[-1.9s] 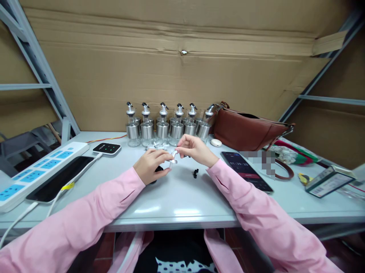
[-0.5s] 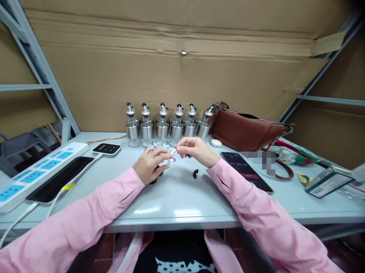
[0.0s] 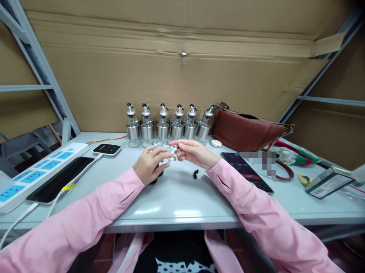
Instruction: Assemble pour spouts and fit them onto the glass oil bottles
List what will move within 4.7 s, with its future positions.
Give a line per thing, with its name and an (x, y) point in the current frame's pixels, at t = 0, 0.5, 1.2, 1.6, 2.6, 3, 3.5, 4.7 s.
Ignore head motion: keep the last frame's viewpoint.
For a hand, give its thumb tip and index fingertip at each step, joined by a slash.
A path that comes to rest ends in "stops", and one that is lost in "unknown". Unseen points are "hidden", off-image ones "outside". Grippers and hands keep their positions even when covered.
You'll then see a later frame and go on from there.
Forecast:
silver pour spout: (173, 154) (173, 155) (178, 145) (179, 146) (175, 148) stops
black round spout base: hidden hidden (159, 169) (165, 161) (172, 158) (172, 160) (171, 157) (168, 153)
left hand: (168, 163)/(172, 157) (168, 163)/(173, 157) (157, 171)/(158, 168) (160, 166)/(163, 160) (165, 161)/(169, 156) (166, 158)/(166, 160) (166, 161)/(165, 162) (163, 156)/(162, 156)
right hand: (178, 145)/(171, 146) (179, 148)/(172, 148) (183, 138)/(178, 140) stops

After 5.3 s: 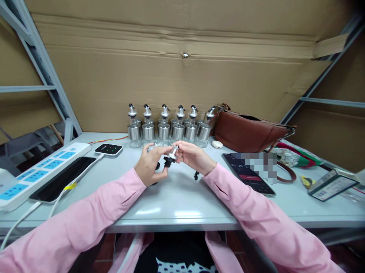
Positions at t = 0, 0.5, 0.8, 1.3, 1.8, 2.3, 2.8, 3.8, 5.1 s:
left hand: (164, 166)/(171, 150) (163, 166)/(172, 156) (163, 168)/(170, 159) (163, 168)/(168, 161) (163, 168)/(167, 162) (161, 161)/(169, 151) (164, 159)/(167, 149) (164, 162)/(167, 148) (163, 165)/(169, 153)
right hand: (178, 146)/(174, 148) (177, 148)/(173, 149) (176, 149)/(172, 151) (176, 151)/(171, 152) (175, 151)/(170, 153) (175, 151)/(170, 149) (171, 161)/(172, 153) (171, 163)/(170, 154) (172, 165)/(170, 158)

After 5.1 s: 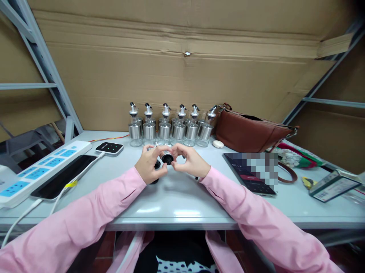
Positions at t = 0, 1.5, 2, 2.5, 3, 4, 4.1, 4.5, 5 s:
black spout lever: hidden (191, 154) (191, 154) (194, 155) (195, 156) (175, 149) stops
left hand: (164, 165)/(170, 152) (168, 158)/(169, 151) (170, 162)/(174, 157) (169, 164)/(173, 161) (168, 163)/(174, 158) (161, 163)/(170, 145) (162, 162)/(169, 144) stops
right hand: (173, 164)/(171, 157) (187, 146)/(182, 148) (199, 150)/(194, 151) (196, 155)/(198, 155) (200, 160)/(199, 158) (176, 157)/(180, 153) (176, 156)/(180, 153) (176, 155)/(181, 153) (173, 159)/(179, 155)

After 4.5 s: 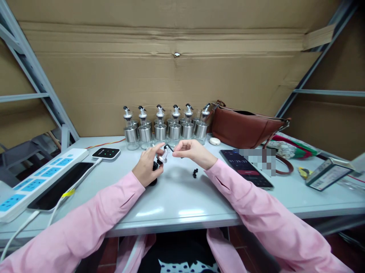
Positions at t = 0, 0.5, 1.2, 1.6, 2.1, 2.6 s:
black spout lever: (170, 148) (169, 150) (168, 153) (169, 154) (169, 157) (169, 157)
left hand: (159, 163)/(165, 145) (159, 164)/(165, 143) (162, 163)/(168, 148) (165, 166)/(169, 150) (164, 166)/(170, 154) (164, 165)/(173, 150)
right hand: (172, 156)/(177, 153) (169, 160)/(175, 156) (168, 163)/(173, 159) (171, 163)/(165, 157) (168, 166)/(167, 162) (167, 164)/(168, 162)

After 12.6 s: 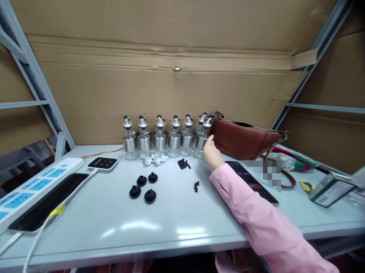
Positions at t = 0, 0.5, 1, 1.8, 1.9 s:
right hand: (203, 150)/(210, 135) (198, 151)/(204, 139) (165, 166)/(159, 158) (186, 146)/(181, 143) (187, 146)/(182, 142)

